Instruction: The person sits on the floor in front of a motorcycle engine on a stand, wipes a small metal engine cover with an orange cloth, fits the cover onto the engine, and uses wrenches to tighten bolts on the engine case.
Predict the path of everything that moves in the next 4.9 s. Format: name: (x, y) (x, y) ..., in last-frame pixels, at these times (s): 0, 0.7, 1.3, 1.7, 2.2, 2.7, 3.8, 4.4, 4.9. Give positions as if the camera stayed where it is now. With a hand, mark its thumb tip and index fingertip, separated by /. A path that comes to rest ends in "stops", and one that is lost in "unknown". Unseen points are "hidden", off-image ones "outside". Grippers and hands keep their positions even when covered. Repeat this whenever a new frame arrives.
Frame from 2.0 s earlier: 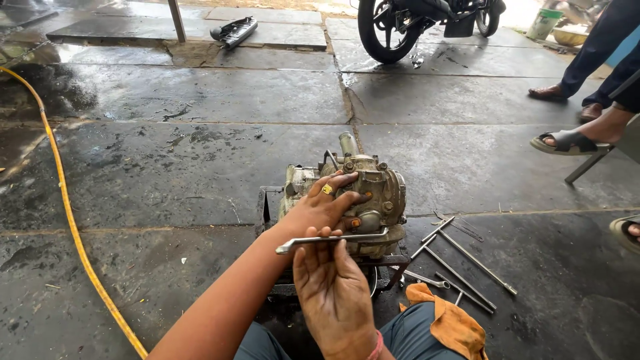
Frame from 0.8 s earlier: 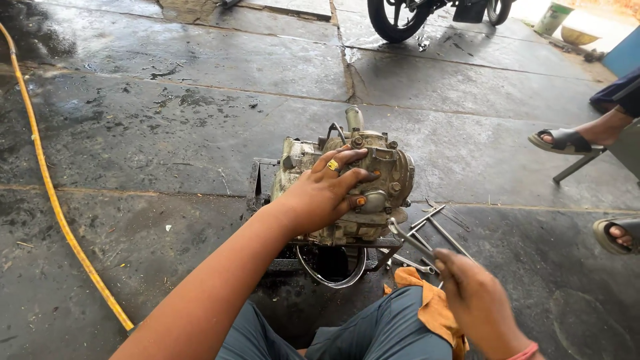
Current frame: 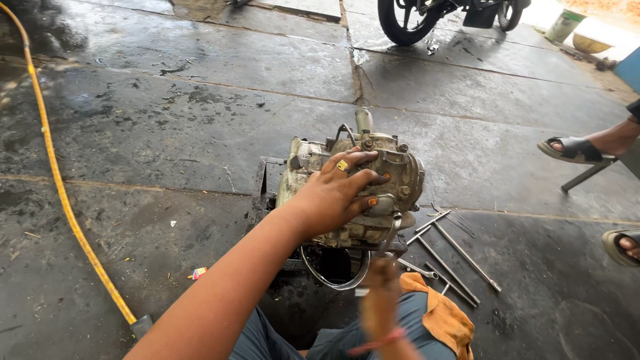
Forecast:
long silver offset ring wrench: (383, 255) (394, 266) (465, 248) (479, 222) (318, 280) (443, 253) (480, 219) (457, 221) (339, 229)
left hand: (371, 202)/(377, 175) (366, 203)/(373, 175) (368, 204)/(376, 177) (365, 202)/(375, 175) (368, 203)/(377, 176) (369, 205)/(381, 179) (373, 206)/(379, 180) (380, 221)/(372, 174) (379, 207)/(376, 178)
right hand: (389, 255)/(379, 256) (391, 280)/(384, 266) (461, 256)/(448, 235) (467, 233)/(451, 213) (330, 279)/(318, 285) (441, 263)/(426, 241) (473, 230)/(451, 208) (452, 231)/(440, 215) (338, 236)/(325, 229)

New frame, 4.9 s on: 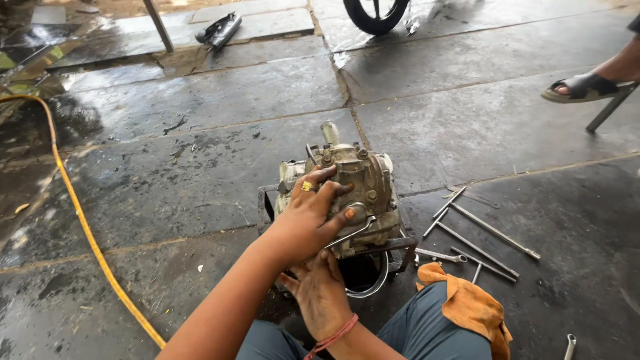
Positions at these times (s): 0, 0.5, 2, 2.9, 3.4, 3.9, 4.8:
long silver offset ring wrench: (326, 246) (320, 263) (435, 250) (465, 242) (454, 226) (337, 262) (446, 212)
left hand: (352, 218)/(345, 188) (345, 210)/(347, 188) (348, 226)/(347, 191) (345, 231)/(344, 195) (344, 231)/(345, 197) (345, 226)/(347, 197) (347, 227)/(347, 194)
right hand: (325, 254)/(312, 250) (361, 239)/(344, 244) (401, 243)/(399, 232) (415, 245)/(397, 222) (406, 240)/(388, 217) (367, 245)/(354, 246) (406, 226)/(402, 211)

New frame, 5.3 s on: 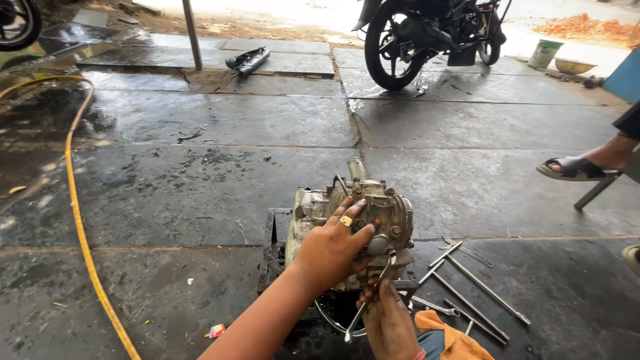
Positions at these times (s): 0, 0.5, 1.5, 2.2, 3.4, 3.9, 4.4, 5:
long silver offset ring wrench: (371, 295) (354, 292) (456, 298) (469, 265) (416, 316) (465, 257) (435, 271) (379, 281)
right hand: (387, 282)/(373, 283) (371, 286)/(359, 282) (432, 291)/(427, 278) (440, 275)/(429, 255) (412, 312)/(409, 300) (432, 265)/(427, 253) (414, 272)/(414, 262) (379, 283)/(372, 282)

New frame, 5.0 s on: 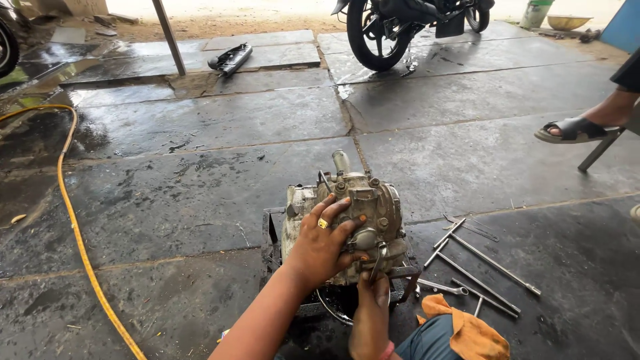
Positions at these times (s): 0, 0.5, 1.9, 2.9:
long silver offset ring wrench: (374, 275) (366, 285) (347, 285) (436, 274)
left hand: (361, 257)/(360, 220) (364, 258)/(359, 218) (367, 260)/(360, 221) (363, 267)/(375, 226)
right hand: (373, 277)/(367, 277) (333, 307)/(330, 323) (319, 296)/(308, 292) (412, 280)/(409, 258)

